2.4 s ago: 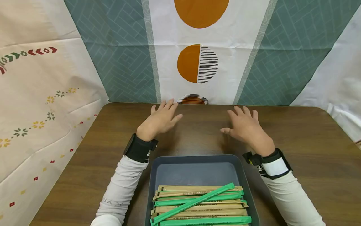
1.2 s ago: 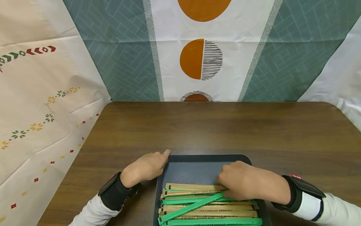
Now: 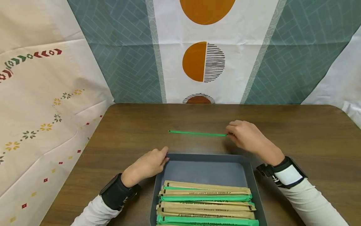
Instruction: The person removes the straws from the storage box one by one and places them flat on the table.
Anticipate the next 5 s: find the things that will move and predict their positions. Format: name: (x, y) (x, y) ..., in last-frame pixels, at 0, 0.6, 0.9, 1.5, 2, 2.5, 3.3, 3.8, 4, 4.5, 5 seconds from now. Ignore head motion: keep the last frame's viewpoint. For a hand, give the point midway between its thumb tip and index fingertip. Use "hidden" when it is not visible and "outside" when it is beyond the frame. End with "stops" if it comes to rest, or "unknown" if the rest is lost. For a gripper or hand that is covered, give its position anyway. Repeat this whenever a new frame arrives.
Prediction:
brown paper-wrapped straw: hidden hidden (205, 191) (202, 189) (201, 181) (208, 156) (209, 129) (209, 133) stops
right hand: (227, 136) (227, 135) (232, 143) (241, 194) (239, 177) (244, 139) (238, 133) (234, 138) (228, 159) (237, 190) (232, 189)

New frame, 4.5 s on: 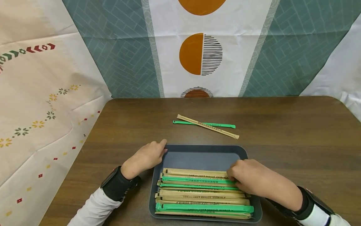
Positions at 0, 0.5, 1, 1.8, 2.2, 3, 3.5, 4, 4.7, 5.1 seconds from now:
green wrapped straw: (203, 181) (202, 181) (199, 139) (204, 125) stops
brown paper-wrapped straw: hidden hidden hidden hidden (203, 178) (202, 177) (197, 170) (201, 128) stops
right hand: (236, 182) (231, 182) (232, 144) (232, 130) (228, 129) (227, 182) (229, 172) (231, 138) (228, 131) (228, 141)

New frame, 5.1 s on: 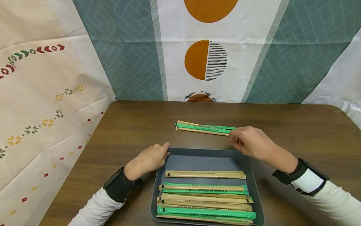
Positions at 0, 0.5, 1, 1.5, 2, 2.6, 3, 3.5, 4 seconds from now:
brown paper-wrapped straw: (205, 176) (205, 176) (204, 175) (203, 177) (210, 137) (209, 132) (210, 135) stops
brown paper-wrapped straw: (205, 173) (205, 173) (205, 173) (205, 173) (205, 173) (205, 173) (205, 173) (203, 169) (200, 160)
right hand: (231, 145) (230, 176) (232, 179) (235, 177) (244, 145) (233, 136) (232, 139) (225, 170) (227, 163)

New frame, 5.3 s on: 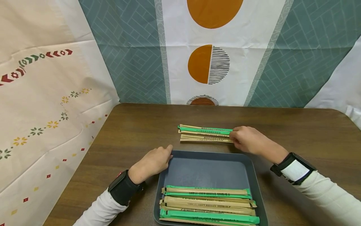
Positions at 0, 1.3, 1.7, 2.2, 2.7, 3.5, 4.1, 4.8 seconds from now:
green wrapped straw: (206, 195) (206, 195) (206, 192) (206, 192) (205, 160) (210, 130) stops
right hand: (235, 143) (232, 177) (232, 192) (237, 195) (234, 162) (232, 134) (233, 137) (227, 197)

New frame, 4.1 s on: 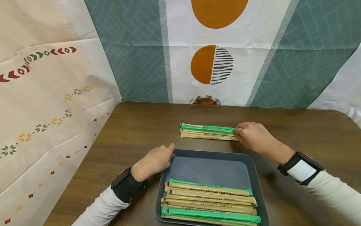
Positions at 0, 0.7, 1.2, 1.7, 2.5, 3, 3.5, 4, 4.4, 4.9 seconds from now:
brown paper-wrapped straw: (208, 189) (206, 188) (206, 189) (205, 181) (213, 133) stops
right hand: (235, 137) (229, 197) (230, 194) (235, 187) (236, 135) (234, 136) (234, 136) (230, 157) (233, 188) (235, 187)

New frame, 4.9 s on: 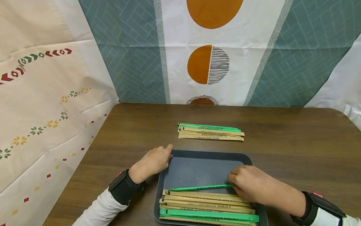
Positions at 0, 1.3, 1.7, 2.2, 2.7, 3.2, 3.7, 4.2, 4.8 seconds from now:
green wrapped straw: (206, 187) (212, 134) (213, 136) stops
brown paper-wrapped straw: hidden (207, 195) (207, 195) (207, 195) (205, 194) (202, 171) (208, 137) (210, 132) (212, 131)
right hand: (233, 187) (234, 135) (234, 138) (226, 172) (231, 200) (228, 174) (232, 140) stops

